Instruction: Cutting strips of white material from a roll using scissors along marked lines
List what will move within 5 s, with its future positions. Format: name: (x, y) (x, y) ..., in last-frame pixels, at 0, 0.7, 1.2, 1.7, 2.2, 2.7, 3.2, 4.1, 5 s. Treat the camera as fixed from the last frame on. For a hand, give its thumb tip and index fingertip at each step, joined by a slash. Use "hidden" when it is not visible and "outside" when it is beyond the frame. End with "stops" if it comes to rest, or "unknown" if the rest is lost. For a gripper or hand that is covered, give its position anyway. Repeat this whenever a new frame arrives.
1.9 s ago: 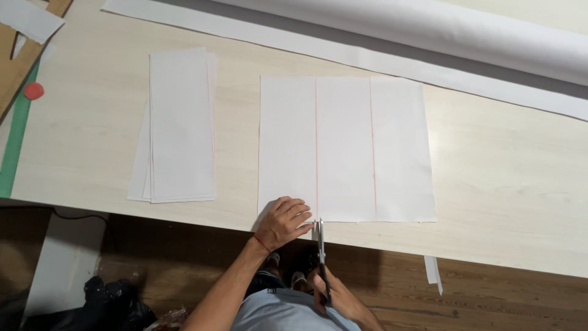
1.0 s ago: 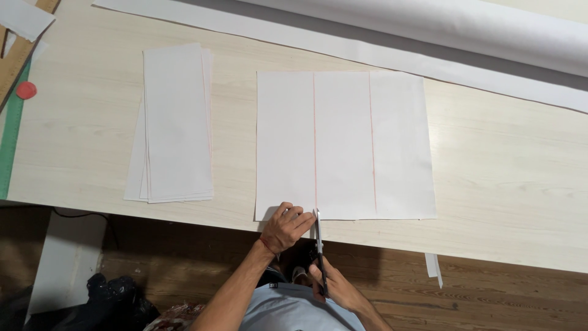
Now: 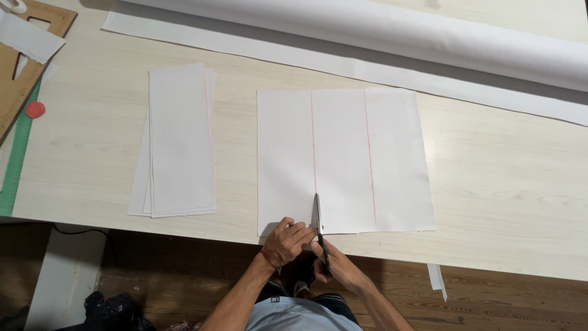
black-handled scissors: (321, 234) (320, 222) (319, 206) (317, 184) (315, 162) (313, 141) (313, 121) (350, 165) (310, 235)
white sheet with red lines: (343, 160) (342, 161) (343, 160) (342, 160) (343, 161) (343, 162) (342, 160) (366, 167) (306, 158)
white cut strip: hidden hidden hidden hidden hidden hidden hidden (270, 170) (177, 140)
left hand: (311, 233)/(313, 233) (314, 249)/(309, 237) (318, 252)/(305, 243) (317, 252)/(312, 235) (317, 253)/(315, 231) (318, 254)/(314, 229) (307, 228)/(316, 224) (249, 233)/(262, 224) (283, 244)/(278, 216)
right hand: (311, 243)/(303, 248) (312, 229)/(302, 245) (309, 214)/(312, 230) (306, 191)/(316, 206) (303, 168)/(316, 185) (302, 145)/(316, 162) (302, 122)/(314, 141) (337, 174)/(334, 182) (304, 248)/(299, 260)

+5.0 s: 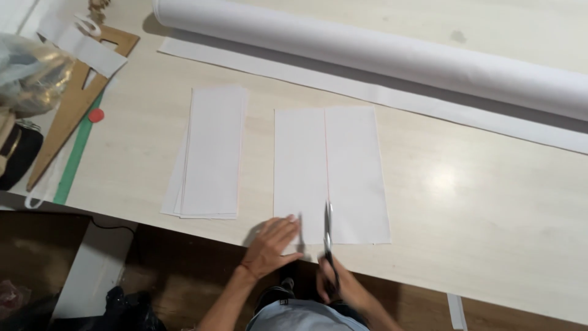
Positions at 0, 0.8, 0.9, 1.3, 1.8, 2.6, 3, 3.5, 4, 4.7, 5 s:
black-handled scissors: (328, 248) (335, 275) (334, 275) (335, 271) (334, 258) (333, 240) (334, 223) (332, 194) (333, 168) (331, 138) (330, 129)
left hand: (301, 255)/(299, 228) (328, 242)/(328, 241) (327, 241)/(327, 241) (324, 242)/(329, 241) (323, 244)/(328, 243) (326, 260)/(329, 254) (335, 270)/(322, 255) (332, 268)/(330, 250) (332, 267)/(335, 243) stops
right hand: (322, 261)/(317, 273) (327, 291)/(330, 300) (327, 291)/(330, 300) (325, 286)/(327, 296) (325, 269)/(325, 279) (328, 246)/(320, 262) (325, 230)/(329, 251) (324, 203)/(335, 220) (325, 176)/(335, 194) (324, 144)/(335, 161) (323, 135)/(333, 152)

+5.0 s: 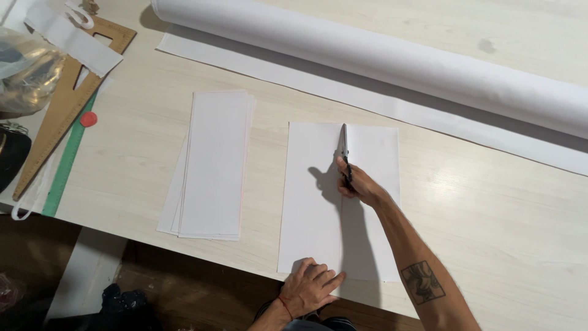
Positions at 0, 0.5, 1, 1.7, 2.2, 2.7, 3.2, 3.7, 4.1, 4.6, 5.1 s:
black-handled scissors: (346, 156) (356, 164) (466, 237) (447, 229) (441, 237) stops
stack of white strips: (214, 165) (214, 165) (214, 165) (212, 168) (233, 175) (251, 186) (244, 191) (250, 195) (244, 191) (279, 207) (422, 78)
white sheet with red lines: (342, 200) (372, 208) (372, 208) (372, 208) (357, 200) (247, 187) hidden hidden hidden hidden hidden
white cut strip: hidden (309, 203) (289, 212) (210, 171) (226, 176) hidden hidden hidden hidden hidden hidden
left hand: (337, 298)/(343, 274) (336, 300)/(342, 273) (269, 276)/(287, 268) (218, 239)/(218, 214) (217, 211)/(202, 187) (221, 219)/(219, 197) (228, 206)/(210, 186) (238, 212)/(227, 184) (241, 216)/(235, 207) (266, 209)/(260, 203) (352, 56)/(315, 53)
right hand: (336, 157)/(346, 175) (345, 171)/(350, 182) (449, 249)/(469, 258) (421, 249)/(442, 237) (335, 222)/(382, 210) (256, 206)/(287, 178) (257, 216)/(290, 195) (259, 215)/(279, 202) (309, 222)/(315, 212) (339, 242)/(343, 234) (504, 111)/(510, 113)

